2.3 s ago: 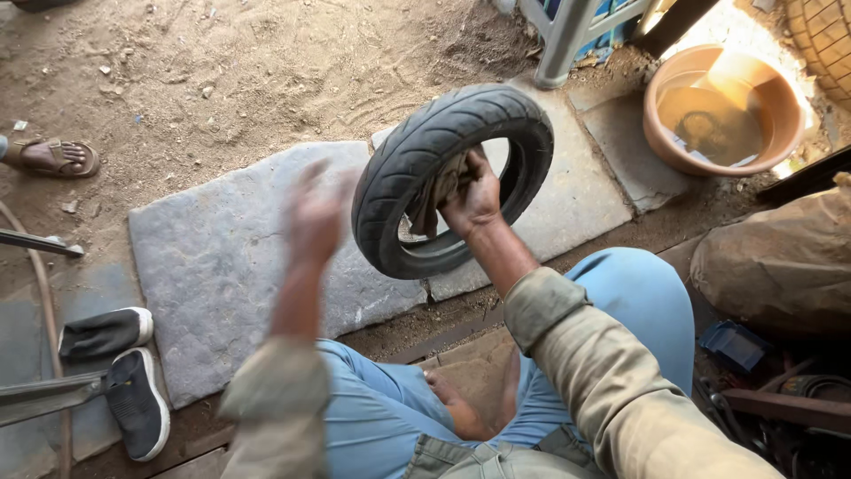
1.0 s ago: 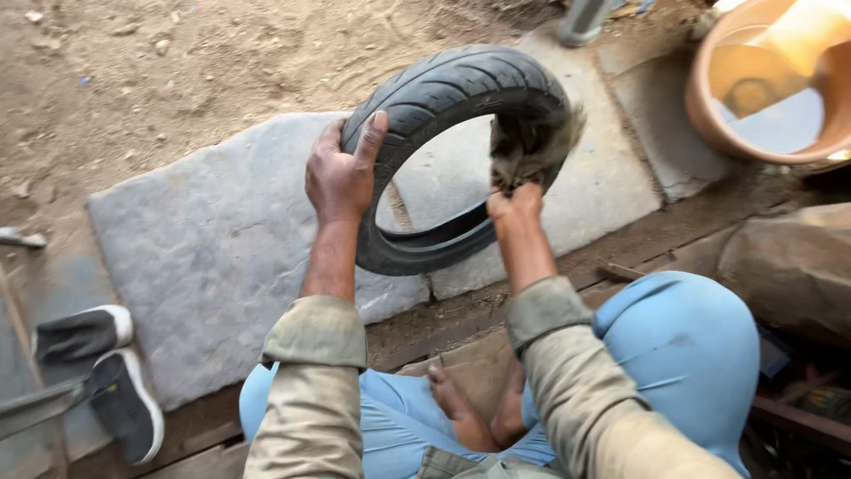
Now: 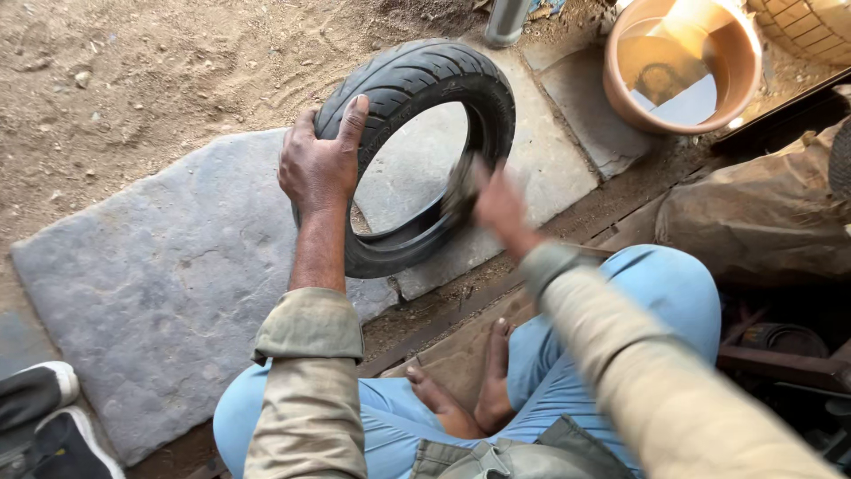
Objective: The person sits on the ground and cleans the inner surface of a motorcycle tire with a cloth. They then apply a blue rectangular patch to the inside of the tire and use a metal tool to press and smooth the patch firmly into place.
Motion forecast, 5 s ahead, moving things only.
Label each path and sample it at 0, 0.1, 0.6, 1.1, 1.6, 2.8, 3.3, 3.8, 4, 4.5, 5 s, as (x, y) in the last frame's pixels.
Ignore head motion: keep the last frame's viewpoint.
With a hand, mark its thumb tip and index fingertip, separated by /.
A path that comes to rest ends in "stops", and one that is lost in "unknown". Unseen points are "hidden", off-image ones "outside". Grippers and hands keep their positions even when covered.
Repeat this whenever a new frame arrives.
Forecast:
black motorcycle tire: (406, 157) (409, 158) (411, 172) (412, 172) (414, 140) (389, 204) (389, 206) (390, 185) (407, 183) (405, 186) (401, 186)
olive-brown cloth rag: (461, 190) (429, 233) (481, 123) (471, 139) (393, 255) (461, 142) (417, 293) (423, 251) (359, 260) stops
left hand: (368, 104)/(315, 112) (370, 105)/(318, 113) (380, 115)/(327, 123) (378, 112)/(323, 121) (413, 100)/(340, 95) (293, 173)/(274, 160) (304, 152)/(287, 136) (325, 140)/(302, 119) (349, 149)/(326, 121) (330, 163)/(310, 136) (329, 171)/(308, 142)
right hand: (471, 207)/(463, 163) (447, 235)/(437, 200) (491, 119)/(477, 111) (466, 158)/(464, 149) (393, 255)/(389, 240) (496, 107)/(477, 102) (422, 307)/(407, 297) (416, 252)/(428, 240) (376, 254)/(358, 240) (354, 264)/(333, 243) (360, 268)/(355, 265)

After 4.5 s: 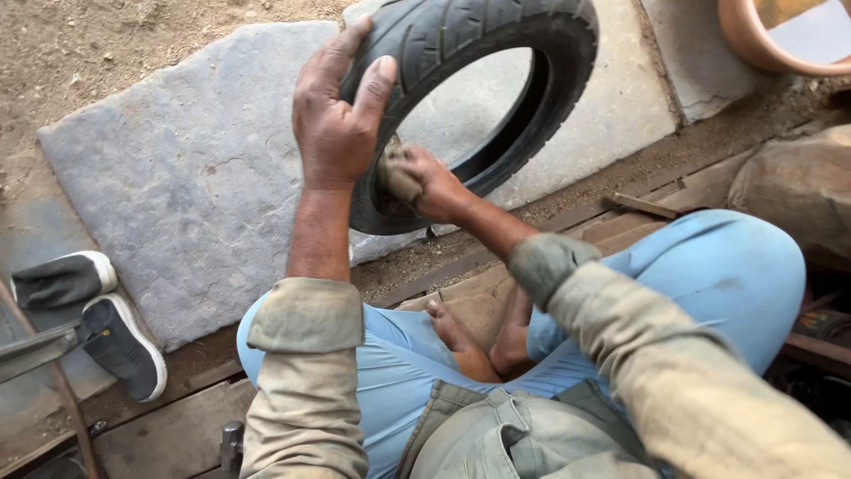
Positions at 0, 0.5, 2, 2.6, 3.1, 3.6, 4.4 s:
black motorcycle tire: (472, 109) (467, 109) (474, 108) (488, 108) (485, 114) (465, 130) (483, 119)
olive-brown cloth rag: (396, 176) (394, 177) (408, 185) (400, 180) (417, 190) hidden hidden
left hand: (386, 68)/(365, 28) (384, 79)/(361, 36) (404, 82)/(382, 41) (420, 76)/(397, 36) (398, 117)/(360, 63) (407, 183)/(334, 102) (452, 160)/(381, 73)
right hand: (395, 188)/(375, 162) (400, 192)/(394, 188) (410, 197)/(427, 197) (387, 193)/(387, 197) (422, 199)/(441, 194) (376, 168)/(363, 170) (420, 160)/(441, 148)

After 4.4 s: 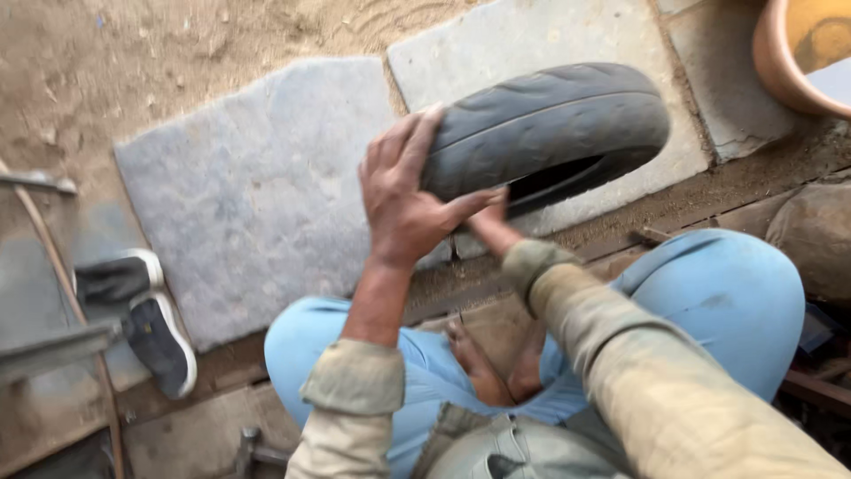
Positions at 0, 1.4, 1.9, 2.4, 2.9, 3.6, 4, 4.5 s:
black motorcycle tire: (525, 144) (486, 145) (496, 145) (517, 142) (491, 151) (523, 134) (525, 143) (528, 140)
left hand: (496, 188)/(435, 102) (497, 191)/(417, 89) (518, 186)/(436, 88) (444, 167)/(392, 91) (492, 182)/(416, 100) (483, 181)/(407, 99) (534, 189)/(456, 91) (528, 178)/(456, 85)
right hand: (457, 175)/(479, 164) (408, 172)/(410, 158) (386, 183)/(392, 165) (415, 181)/(415, 171) (424, 163)/(411, 155) (486, 122)/(455, 129) (431, 163)/(417, 157) (423, 182)/(434, 152)

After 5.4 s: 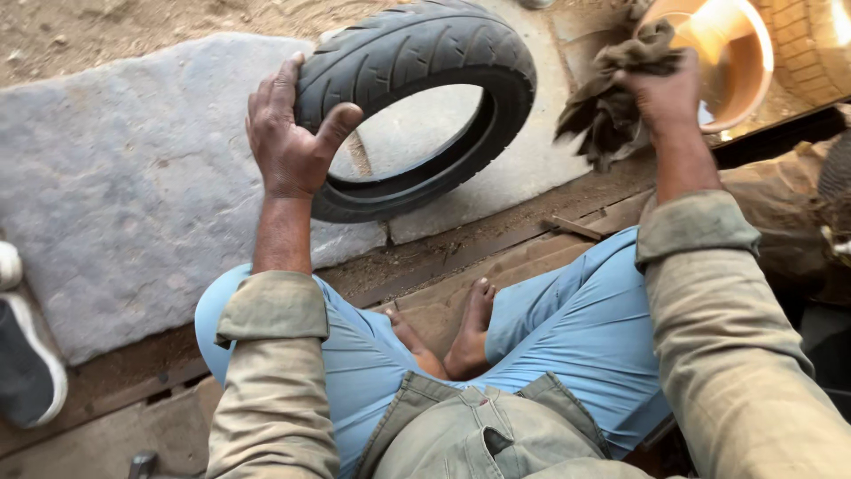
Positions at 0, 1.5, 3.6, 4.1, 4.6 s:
black motorcycle tire: (412, 110) (414, 135) (341, 123) (346, 127) (380, 124)
olive-brown cloth rag: (614, 96) hidden (547, 117) stops
left hand: (357, 113)/(299, 61) (246, 131)/(274, 143) (293, 192)/(274, 199) (290, 167)/(269, 177) (310, 167)/(287, 179)
right hand: (616, 72)/(656, 46) (551, 59)/(521, 76) (415, 68)/(419, 60) unknown

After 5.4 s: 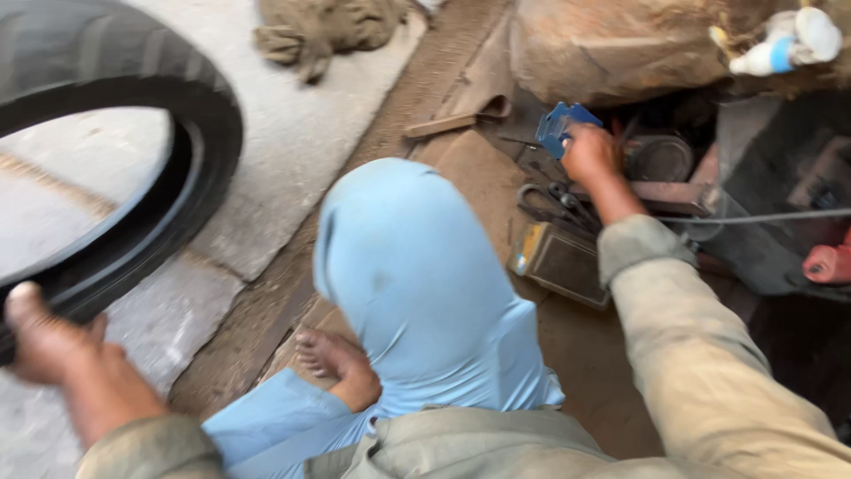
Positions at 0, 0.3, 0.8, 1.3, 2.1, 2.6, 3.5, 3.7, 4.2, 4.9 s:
black motorcycle tire: (80, 173) (18, 187) outside outside outside (7, 187) (45, 223) (72, 207) (68, 203) (71, 195)
small blue patch box: (565, 129) (426, 70) (220, 172) (207, 175) (179, 186) (58, 305) stops
blue rectangular tire patch: hidden hidden hidden hidden hidden (279, 167) (57, 230) (59, 241) (100, 286) (66, 309)
left hand: (31, 293)/(26, 307) (38, 273)/(38, 296) (20, 300)/(18, 315) (26, 302)/(27, 319) (37, 304)/(40, 318) (50, 298)/(59, 312) (56, 331)/(62, 344) (39, 331)/(53, 350) (7, 341)/outside (13, 342)/outside
right hand: (564, 140)/(564, 126) (462, 60)/(457, 45) (282, 130)/(280, 120) (257, 146)/(322, 109) (287, 122)/(304, 111) (257, 155)/(270, 163) (42, 228)/(49, 193) (67, 251)/(59, 227) (82, 276)/(79, 266) (66, 312)/(58, 284)

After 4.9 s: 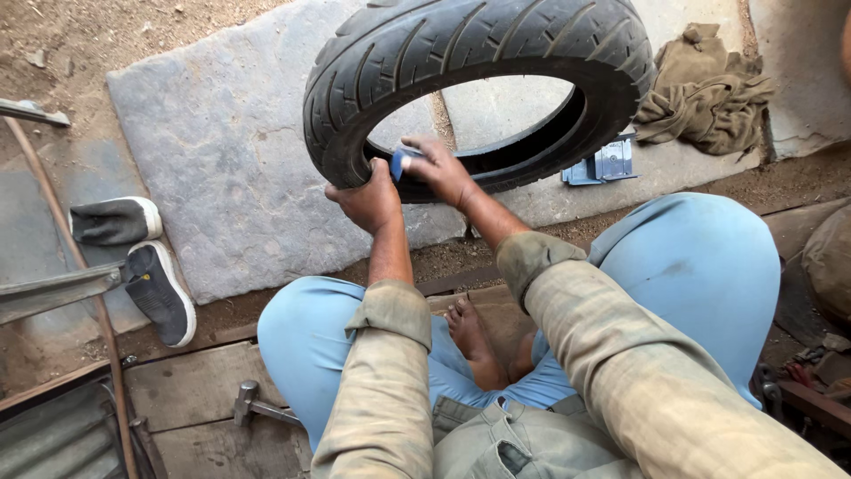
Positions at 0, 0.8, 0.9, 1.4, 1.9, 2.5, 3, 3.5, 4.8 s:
black motorcycle tire: (479, 96) (494, 99) (498, 94) (500, 92) (498, 95) (493, 92) (483, 87) (424, 101) (449, 100)
small blue patch box: (600, 162) (600, 162) (600, 162) (600, 162) (600, 162) (600, 162) (600, 162) (600, 162) (595, 129)
left hand: (378, 162)/(339, 180) (385, 174)/(340, 174) (387, 175)/(341, 172) (395, 176)/(345, 168) (398, 173)/(344, 167) (392, 164)/(341, 172) (394, 167)/(353, 179) (345, 140)/(286, 153) (379, 148)/(300, 135)
right hand: (407, 164)/(406, 143) (414, 166)/(410, 134) (413, 166)/(409, 128) (420, 170)/(405, 129) (410, 167)/(402, 126) (407, 179)/(412, 131) (433, 188)/(429, 138) (617, 146)/(614, 139) (625, 115)/(629, 109)

